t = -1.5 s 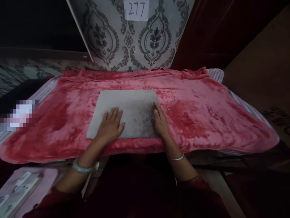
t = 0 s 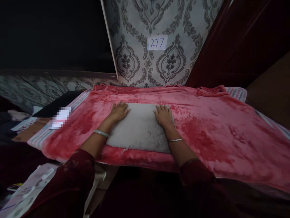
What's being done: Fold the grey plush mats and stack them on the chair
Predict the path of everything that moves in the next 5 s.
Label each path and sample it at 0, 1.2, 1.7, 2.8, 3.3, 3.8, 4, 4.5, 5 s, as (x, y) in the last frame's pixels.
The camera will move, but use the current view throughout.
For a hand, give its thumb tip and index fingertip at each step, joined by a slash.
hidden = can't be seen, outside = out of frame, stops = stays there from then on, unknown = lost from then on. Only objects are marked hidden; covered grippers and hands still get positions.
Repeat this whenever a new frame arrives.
left hand: (130, 109)/(130, 106) (130, 137)/(131, 126) (129, 137)/(130, 125) (161, 113)/(161, 107) (133, 108)/(133, 104) (137, 125)/(138, 115) (132, 130)/(134, 120) (119, 135)/(121, 127) (132, 145)/(134, 132)
right hand: (155, 110)/(156, 107) (156, 111)/(157, 107) (153, 136)/(154, 125) unknown

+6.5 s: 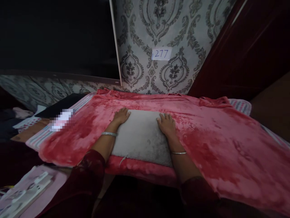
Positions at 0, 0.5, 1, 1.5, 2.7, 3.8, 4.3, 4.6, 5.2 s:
left hand: (130, 113)/(129, 109) (160, 119)/(161, 112) (152, 116)/(151, 111) (135, 111)/(131, 106) (119, 126)/(116, 118) (126, 114)/(125, 113) (115, 126)/(118, 123) (112, 130)/(116, 129) (123, 121)/(122, 114)
right hand: (158, 119)/(160, 115) (173, 113)/(181, 104) (162, 115)/(164, 108) (162, 114)/(163, 109) (170, 121)/(173, 115) (170, 120)/(171, 119) (179, 138)/(177, 137) (180, 144)/(176, 139) (174, 128)/(173, 121)

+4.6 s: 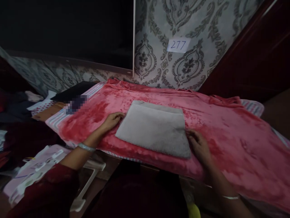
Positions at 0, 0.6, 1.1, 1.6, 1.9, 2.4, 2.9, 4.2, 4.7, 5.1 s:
left hand: (124, 117)/(127, 117) (134, 110)/(132, 103) (162, 131)/(163, 119) (143, 111)/(143, 103) (154, 119)/(156, 110) (142, 111)/(142, 104) (168, 137)/(172, 126) (154, 117)/(155, 109) (141, 109)/(140, 102) (144, 116)/(144, 108)
right hand: (189, 135)/(184, 131) (183, 121)/(182, 114) (169, 117)/(169, 111) (165, 118)/(166, 112) (164, 115)/(166, 109) (167, 115)/(169, 109) (181, 112)/(180, 106) (165, 113)/(167, 108) stops

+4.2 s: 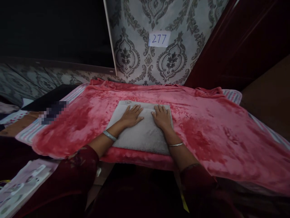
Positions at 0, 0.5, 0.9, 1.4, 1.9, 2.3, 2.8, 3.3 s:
left hand: (142, 118)/(142, 109) (128, 111)/(127, 104) (131, 118)/(131, 109) (131, 120)/(130, 110) (135, 130)/(135, 119) (124, 124)/(123, 115) (138, 111)/(137, 104) (121, 104)/(120, 98)
right hand: (153, 113)/(155, 107) (152, 113)/(154, 107) (152, 112)/(155, 107) (154, 116)/(157, 109) (155, 128)/(156, 119) (154, 128)/(155, 119) (152, 111)/(154, 106) (152, 111)/(154, 106)

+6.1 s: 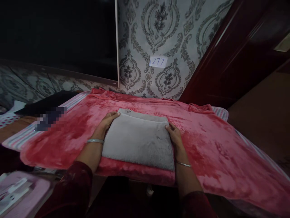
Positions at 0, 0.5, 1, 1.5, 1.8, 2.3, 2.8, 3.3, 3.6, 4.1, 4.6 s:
folded grey plush mat: (140, 139) (140, 139) (149, 111) (146, 141) stops
right hand: (165, 126)/(165, 122) (164, 126)/(163, 123) (179, 107)/(180, 104) (178, 151)/(175, 149) (184, 154)/(176, 150) (152, 135)/(155, 126) (163, 133)/(162, 124) (170, 143)/(168, 134) (171, 143)/(167, 134) (185, 143)/(184, 132) (180, 144)/(178, 134)

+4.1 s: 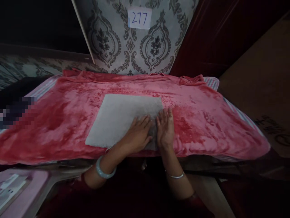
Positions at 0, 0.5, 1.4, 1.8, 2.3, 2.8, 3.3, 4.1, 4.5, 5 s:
folded grey plush mat: (128, 121) (128, 121) (128, 121) (128, 121) (128, 121) (128, 121) (128, 121) (128, 124) (130, 126) (132, 127)
left hand: (148, 133)/(150, 120) (144, 131)/(141, 117) (142, 116)/(141, 105) (117, 102)/(114, 97) (119, 104)/(115, 99) (129, 129)/(129, 116) (111, 134)/(109, 121) (103, 110)/(97, 104) (104, 111)/(105, 111) (100, 114)/(105, 111)
right hand: (171, 117)/(171, 106) (166, 119)/(165, 110) (149, 97)/(147, 94) (150, 99)/(147, 98) (151, 97)/(148, 96) (145, 99)/(144, 96) (140, 134)/(140, 122) (160, 118)/(163, 110) (158, 115)/(159, 111) (155, 110)/(156, 107)

